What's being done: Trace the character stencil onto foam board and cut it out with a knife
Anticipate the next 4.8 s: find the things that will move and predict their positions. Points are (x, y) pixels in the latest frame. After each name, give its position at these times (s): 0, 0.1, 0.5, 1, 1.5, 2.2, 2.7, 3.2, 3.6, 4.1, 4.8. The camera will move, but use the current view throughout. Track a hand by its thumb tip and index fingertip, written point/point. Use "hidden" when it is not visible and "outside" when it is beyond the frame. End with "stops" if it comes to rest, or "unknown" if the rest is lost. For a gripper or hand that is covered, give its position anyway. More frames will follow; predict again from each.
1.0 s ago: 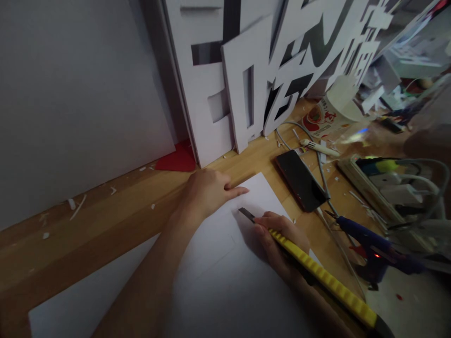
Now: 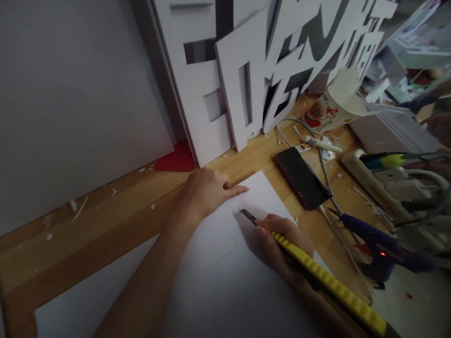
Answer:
yellow and black utility knife: (316, 270) (318, 271) (316, 271) (316, 271) (315, 268) (312, 260) (308, 260) (313, 258) (307, 259) (316, 257) (308, 256)
right hand: (260, 228)/(256, 228) (259, 228)/(257, 228) (260, 228)/(257, 229) (261, 229)/(258, 229) (263, 232)/(261, 228) (258, 226)/(255, 221) (254, 221)/(251, 221) (252, 218)/(251, 222) (255, 222)/(252, 223) (263, 224)/(261, 220) (257, 224)/(255, 221)

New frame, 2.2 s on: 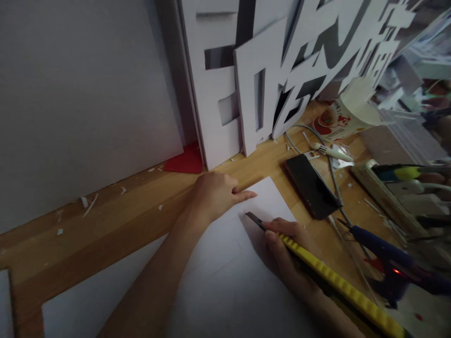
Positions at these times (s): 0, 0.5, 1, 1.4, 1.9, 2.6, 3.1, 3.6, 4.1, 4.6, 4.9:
yellow and black utility knife: (324, 273) (320, 273) (325, 270) (319, 271) (328, 270) (319, 268) (315, 271) (315, 269) (309, 266) (308, 268) (310, 270)
right hand: (267, 233)/(263, 227) (262, 227)/(260, 227) (260, 224)/(259, 228) (263, 228)/(260, 229) (272, 231)/(269, 226) (265, 231)/(262, 227) (260, 232)/(258, 226) (258, 226)/(256, 228) (260, 230)/(258, 229) (262, 230)/(260, 230) unknown

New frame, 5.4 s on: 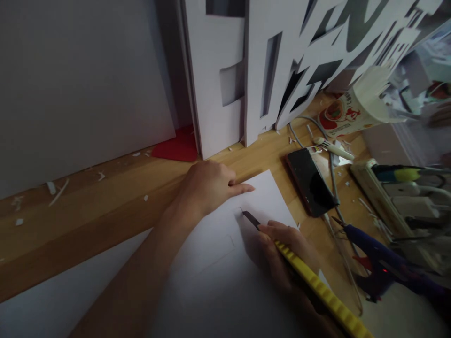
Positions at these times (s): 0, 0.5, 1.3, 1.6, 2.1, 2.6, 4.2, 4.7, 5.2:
yellow and black utility knife: (310, 278) (308, 281) (308, 286) (307, 287) (310, 289) (311, 293) (315, 296) (322, 295) (316, 292)
right hand: (263, 234)/(259, 232) (263, 238)/(257, 235) (263, 241)/(259, 241) (264, 244)/(262, 243) (266, 247)/(261, 248) (269, 249)/(266, 247) (272, 254)/(270, 253) (279, 256)/(271, 262) (274, 253)/(270, 249)

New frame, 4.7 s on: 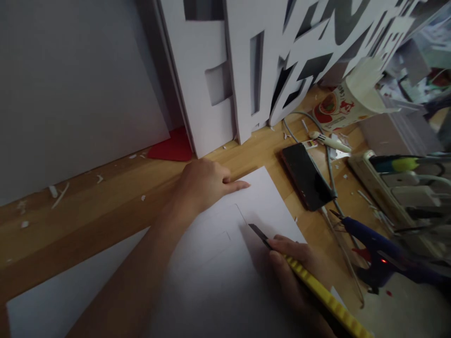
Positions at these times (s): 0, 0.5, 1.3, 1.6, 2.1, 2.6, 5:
yellow and black utility knife: (314, 284) (309, 282) (298, 277) (296, 277) (298, 282) (295, 280) (299, 284)
right hand: (273, 248)/(266, 255) (269, 246)/(265, 243) (265, 245)/(261, 244) (266, 245)/(261, 245) (265, 247)/(260, 247) (266, 248)/(262, 249) (274, 260)/(268, 257)

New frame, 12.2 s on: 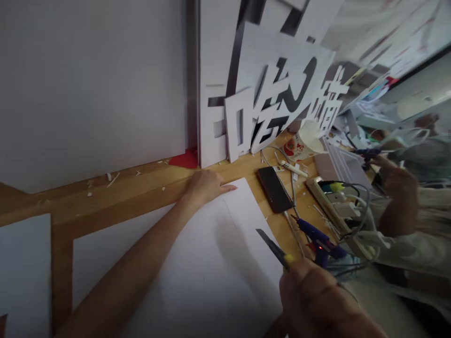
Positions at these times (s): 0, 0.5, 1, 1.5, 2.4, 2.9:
yellow and black utility knife: (296, 269) (262, 216) (262, 217) (262, 217) (258, 217) (255, 220)
right hand: (338, 325)/(320, 333) (264, 209)/(259, 224) (263, 212)/(258, 227) (263, 213)/(258, 227) (254, 213)/(254, 228) (251, 216)/(252, 230)

